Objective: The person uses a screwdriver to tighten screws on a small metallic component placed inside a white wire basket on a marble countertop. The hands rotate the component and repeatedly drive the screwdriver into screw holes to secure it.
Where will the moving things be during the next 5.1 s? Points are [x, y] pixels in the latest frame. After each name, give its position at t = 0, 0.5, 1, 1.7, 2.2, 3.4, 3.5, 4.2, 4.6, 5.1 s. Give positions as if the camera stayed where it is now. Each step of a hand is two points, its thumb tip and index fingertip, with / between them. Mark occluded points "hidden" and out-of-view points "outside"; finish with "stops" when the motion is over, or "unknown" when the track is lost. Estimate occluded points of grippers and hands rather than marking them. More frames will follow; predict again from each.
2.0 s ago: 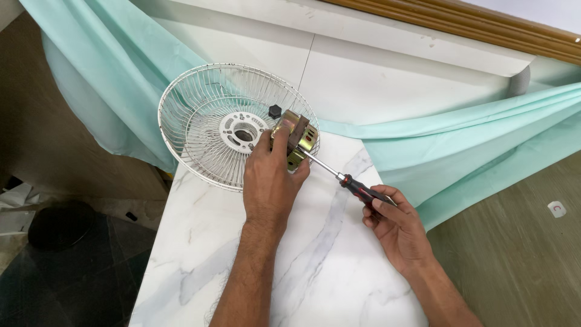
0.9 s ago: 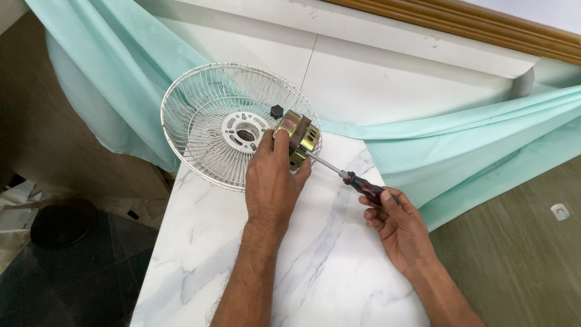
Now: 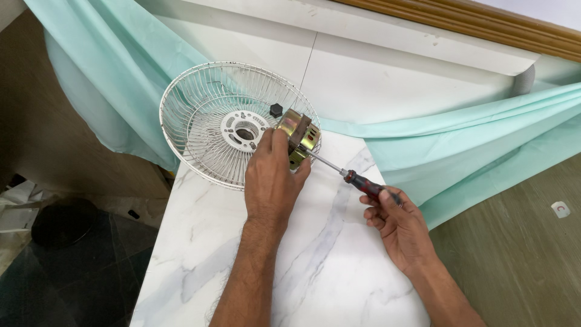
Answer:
left hand: [305, 161]/[286, 140] [305, 162]/[283, 141] [304, 167]/[275, 124] [289, 139]/[274, 140] [288, 142]/[276, 136] stops
right hand: [384, 191]/[376, 190] [387, 184]/[373, 189] [381, 196]/[378, 188] [380, 198]/[378, 190] [383, 196]/[380, 193] [399, 188]/[377, 197] [390, 190]/[382, 193] [393, 189]/[378, 197] [383, 197]/[379, 193] [386, 190]/[379, 195]

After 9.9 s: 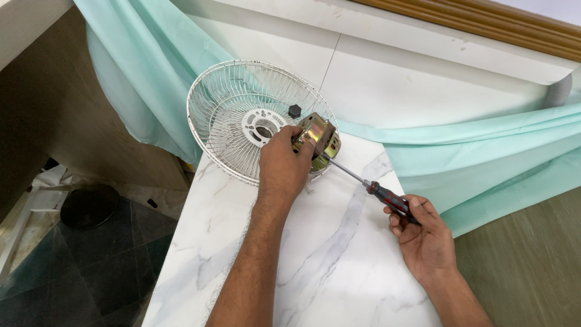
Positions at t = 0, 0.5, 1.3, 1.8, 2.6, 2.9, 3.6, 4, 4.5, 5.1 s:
right hand: [415, 198]/[406, 200] [409, 200]/[404, 202] [395, 208]/[398, 202] [411, 196]/[395, 197] [404, 201]/[394, 194] [412, 195]/[394, 200] [409, 199]/[401, 193] [413, 198]/[400, 195] [413, 198]/[399, 194] [408, 201]/[398, 195]

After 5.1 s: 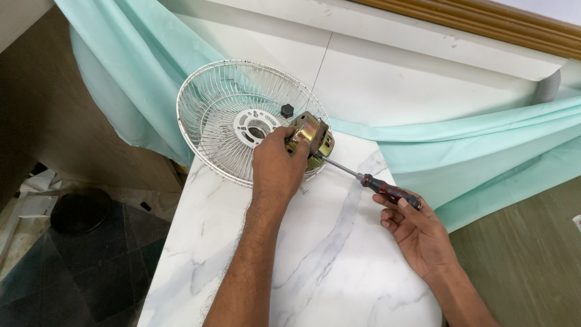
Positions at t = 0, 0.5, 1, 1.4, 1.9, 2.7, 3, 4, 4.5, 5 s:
brass-colored metal fan motor: [310, 139] [310, 138] [310, 138] [311, 138] [310, 135] [310, 132] [306, 128] [307, 136] [314, 152] [321, 144]
screwdriver with black and red handle: [368, 180] [369, 183] [374, 179] [379, 171] [339, 155] [328, 143] [328, 142] [337, 146] [352, 156] [342, 170]
white wire fan grille: [253, 124] [253, 124] [253, 124] [253, 124] [253, 124] [253, 124] [253, 124] [248, 126] [249, 144] [256, 141]
left hand: [304, 141]/[291, 131] [314, 149]/[292, 133] [307, 145]/[291, 133] [304, 142]/[292, 133] [299, 139]/[293, 133] [296, 125]/[292, 131] [309, 122]/[287, 116] [329, 155]/[282, 114] [316, 183]/[294, 117] [317, 167]/[303, 115]
right hand: [403, 198]/[393, 191] [411, 195]/[399, 196] [421, 190]/[400, 192] [426, 148]/[410, 159] [318, 169]/[313, 129] [298, 148]/[334, 136] [300, 148]/[332, 133] [309, 170]/[326, 124] [331, 175]/[333, 135] [323, 171]/[330, 133]

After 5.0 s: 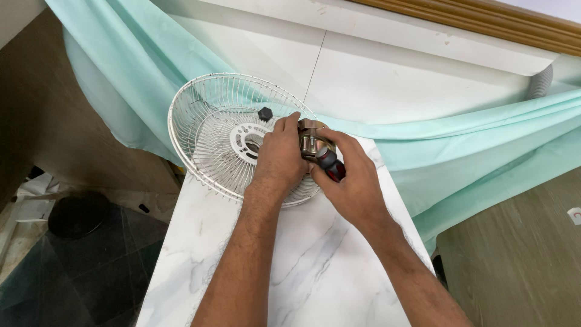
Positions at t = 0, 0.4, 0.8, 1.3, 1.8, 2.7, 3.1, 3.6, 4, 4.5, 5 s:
brass-colored metal fan motor: [312, 143] [311, 140] [311, 140] [311, 141] [310, 143] [309, 160] [313, 160] [312, 158] [309, 162] stops
screwdriver with black and red handle: [333, 168] [326, 180] [324, 179] [324, 181] [348, 158] [328, 171] [327, 172] [332, 176] [390, 163] [416, 155] [422, 147]
white wire fan grille: [248, 140] [242, 141] [244, 141] [244, 141] [246, 139] [282, 132] stops
left hand: [309, 165]/[295, 114] [309, 165]/[293, 120] [310, 165]/[293, 120] [313, 168]/[293, 121] [318, 149]/[294, 117] [300, 149]/[297, 144] [301, 145]/[297, 144] [295, 143]/[289, 134] [312, 159]/[294, 133] [296, 144]/[296, 136] [294, 146]/[295, 139]
right hand: [314, 169]/[321, 131] [313, 187]/[316, 141] [314, 187]/[323, 133] [316, 191]/[332, 143] [318, 168]/[340, 121] [289, 179]/[330, 165] [293, 182]/[332, 166] [306, 176]/[328, 160] [404, 121]/[395, 121] [462, 139]/[446, 141] [474, 148]/[447, 147]

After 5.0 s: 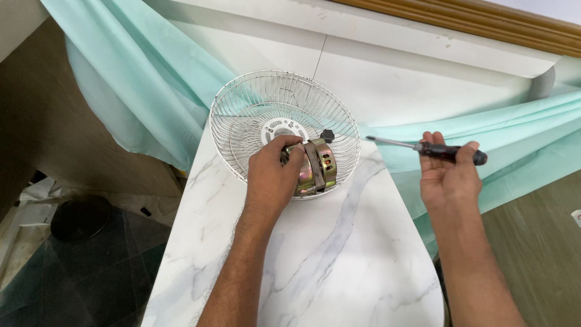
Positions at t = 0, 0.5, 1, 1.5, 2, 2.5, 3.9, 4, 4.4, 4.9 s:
screwdriver with black and red handle: [425, 148] [380, 139] [377, 140] [370, 135] [373, 134] [372, 135] [374, 138] stops
left hand: [297, 149]/[298, 142] [300, 149]/[299, 142] [299, 149]/[299, 143] [301, 150]/[300, 142] [302, 154]/[301, 141] [298, 150]/[299, 141] [333, 182]/[304, 147] [332, 182]/[304, 148] [333, 183]/[305, 148] [332, 188]/[311, 151]
right hand: [478, 148]/[451, 148] [429, 125]/[409, 128] [423, 130]/[404, 133] [396, 126]/[390, 127] [393, 123]/[391, 127] [392, 133]/[388, 125] [391, 132]/[386, 128] [390, 130]/[384, 129] [391, 126]/[386, 129] [387, 124]/[388, 131]

